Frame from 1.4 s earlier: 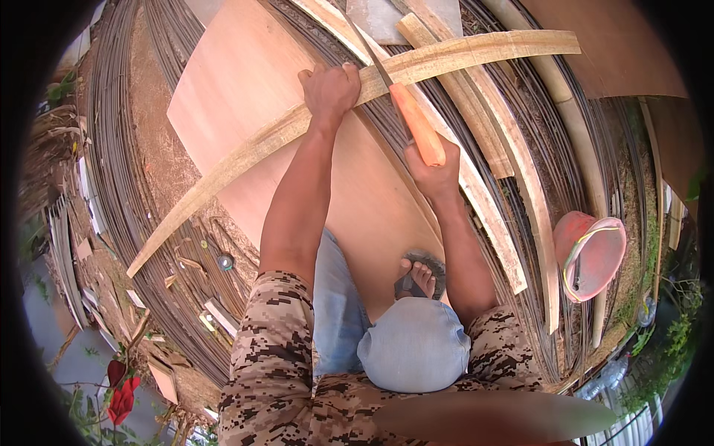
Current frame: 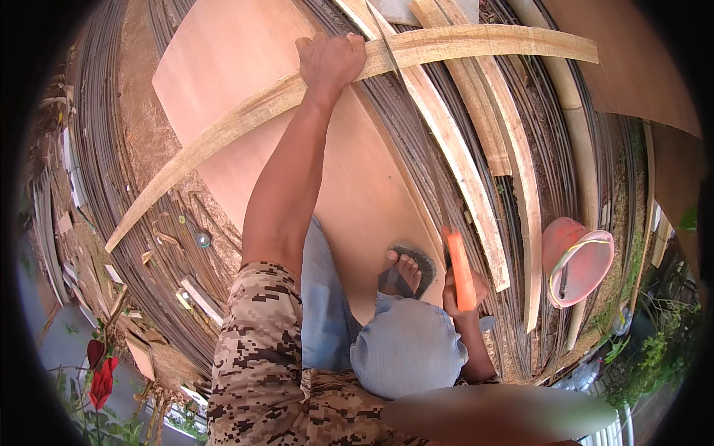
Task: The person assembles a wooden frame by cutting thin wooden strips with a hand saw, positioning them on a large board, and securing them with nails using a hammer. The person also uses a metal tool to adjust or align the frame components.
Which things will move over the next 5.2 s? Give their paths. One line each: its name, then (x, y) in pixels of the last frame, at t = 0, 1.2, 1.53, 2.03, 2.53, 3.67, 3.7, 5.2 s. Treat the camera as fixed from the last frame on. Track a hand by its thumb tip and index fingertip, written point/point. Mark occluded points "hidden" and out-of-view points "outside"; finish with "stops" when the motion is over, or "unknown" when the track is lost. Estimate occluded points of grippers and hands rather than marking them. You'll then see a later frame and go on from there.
hand saw with orange handle: (435, 190) (397, 60) (440, 195) (441, 194) (445, 195) (427, 136) (417, 110) (436, 175)
right hand: (447, 278)/(446, 260) (405, 129)/(408, 129) (448, 276)/(446, 256) (446, 276)/(445, 262) (454, 286)/(451, 264) (445, 230)/(442, 215) (437, 200)/(435, 187) (446, 264)/(442, 244)

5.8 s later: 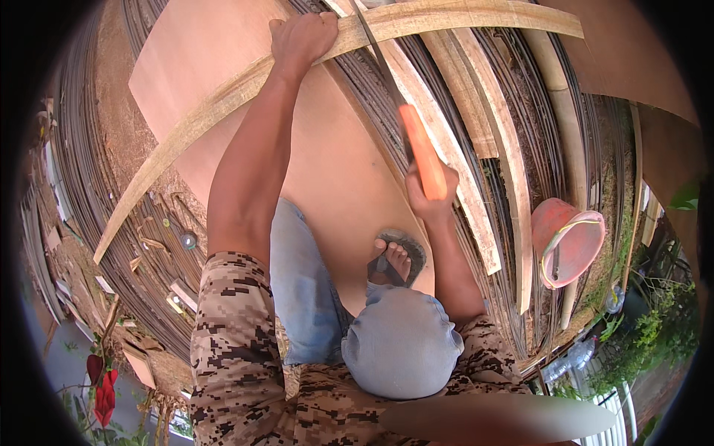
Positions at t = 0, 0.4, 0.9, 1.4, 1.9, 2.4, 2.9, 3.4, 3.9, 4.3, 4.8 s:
hand saw with orange handle: (400, 103) (413, 177) (413, 158) (403, 132) (393, 98) (380, 56) (371, 31) (371, 36) (402, 85) (429, 179) (532, 183)
long wooden strip: (214, 109) (215, 105) (214, 106) (214, 110) (215, 113) (217, 112) (213, 113) (213, 111) (217, 109) (209, 110) (182, 114)
left hand: (327, 16)/(316, 33) (326, 13)/(315, 33) (323, 14)/(313, 35) (329, 14)/(317, 40) (329, 16)/(319, 35) (329, 19)/(319, 35) (326, 19)/(319, 35) (326, 18)/(319, 33) (322, 17)/(316, 36) (316, 14)/(308, 33) outside
right hand: (410, 174)/(411, 163) (442, 270)/(436, 254) (436, 251)/(435, 237) (427, 225)/(423, 209) (408, 184)/(411, 174) (387, 133)/(395, 127) (384, 101)/(388, 103) (382, 105)/(385, 106) (400, 165)/(405, 155) (430, 254)/(430, 242) (503, 266)/(502, 264)

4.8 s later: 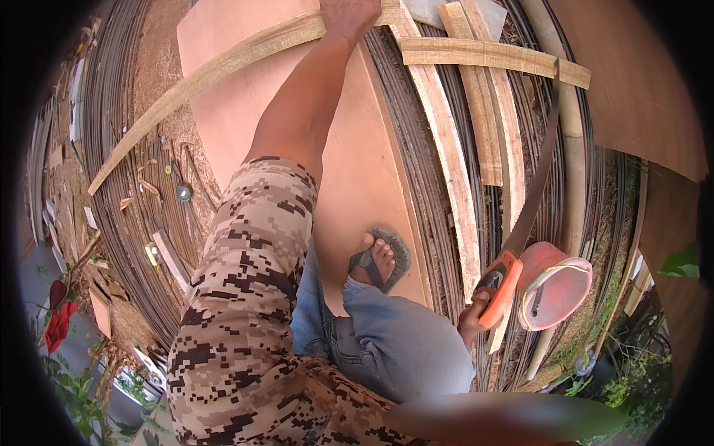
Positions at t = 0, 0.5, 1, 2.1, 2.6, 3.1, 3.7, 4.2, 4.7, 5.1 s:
hand saw with orange handle: (531, 206) (528, 197) (515, 222) stops
long wooden strip: (221, 67) (262, 61) stops
short wooden strip: (498, 55) (496, 53) (513, 95) (436, 321) (418, 317) (404, 352) (393, 351) (393, 359) stops
left hand: outside (449, 79)/(451, 65) (449, 145)/(434, 108) (240, 104)/(236, 125) (242, 131)/(245, 115) (218, 104)/(208, 103) (241, 86)/(227, 85) (436, 358)/(448, 342) (433, 361)/(440, 347) (432, 361)/(439, 347)
right hand: (486, 292)/(486, 289) (471, 254)/(491, 240) (452, 256)/(465, 248) (378, 318)/(401, 323) (385, 299)/(398, 319) (357, 344)/(368, 351) (348, 339)/(356, 347) stops

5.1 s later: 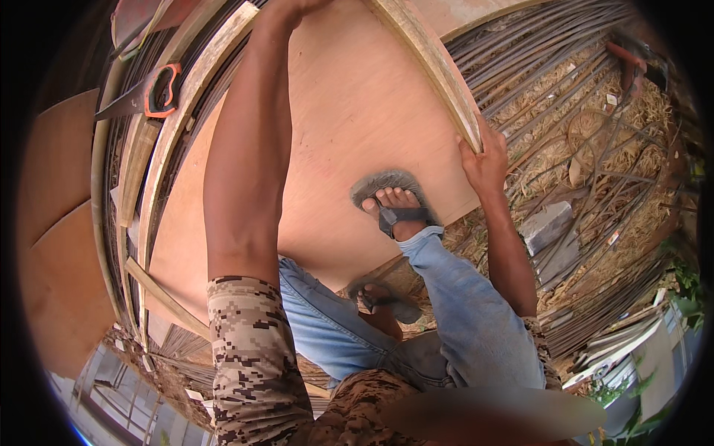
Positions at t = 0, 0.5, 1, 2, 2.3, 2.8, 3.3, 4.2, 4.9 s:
short wooden strip: (433, 61) (448, 98) (441, 92) (451, 94) (442, 81) (478, 84) (569, 171) (593, 198) (601, 144)
right hand: (461, 139)/(476, 114) (497, 170)/(504, 134) (481, 191)/(497, 175) (508, 175)/(534, 148) (483, 121)/(493, 99) (524, 225)/(558, 206) (546, 239)/(640, 234) (555, 238)/(668, 237) (684, 215)/(670, 164)

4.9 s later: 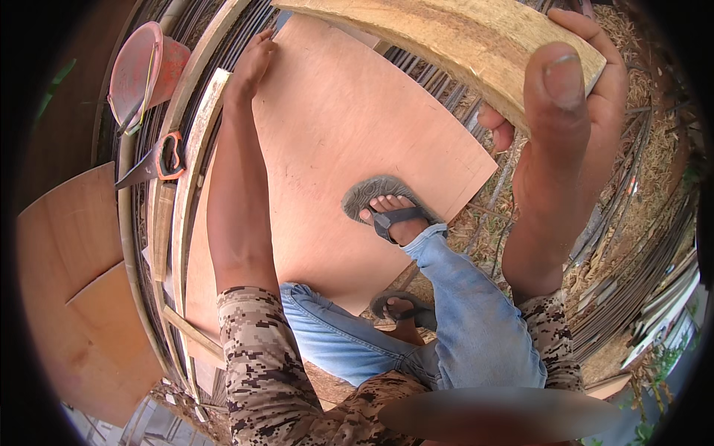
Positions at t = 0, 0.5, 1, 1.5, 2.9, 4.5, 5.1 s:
short wooden strip: (457, 39) (387, 33) (395, 31) (402, 70) (392, 76) (449, 135) (442, 125)
left hand: (274, 42)/(270, 29) (273, 45)/(272, 31) (274, 44)/(274, 30) (269, 41)/(272, 29) (282, 27)/(283, 30) unknown
right hand: (582, 23)/(568, 12) (462, 18)/(454, 16) outside (448, 109)/(450, 39) (488, 171)/(482, 143) (477, 183)/(491, 158) (476, 180)/(491, 156)

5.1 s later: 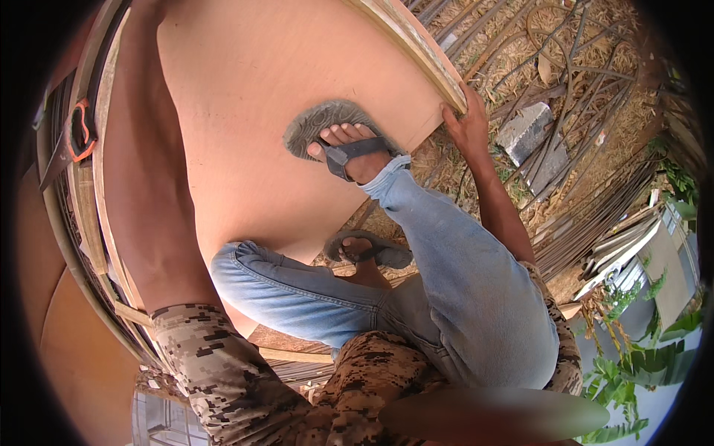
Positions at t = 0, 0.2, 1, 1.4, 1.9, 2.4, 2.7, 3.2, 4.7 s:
short wooden strip: (411, 42) (380, 5) outside outside stops
right hand: (444, 107)/(463, 83) (442, 106)/(464, 79) (449, 99)/(461, 78) (446, 90)/(491, 61) unknown

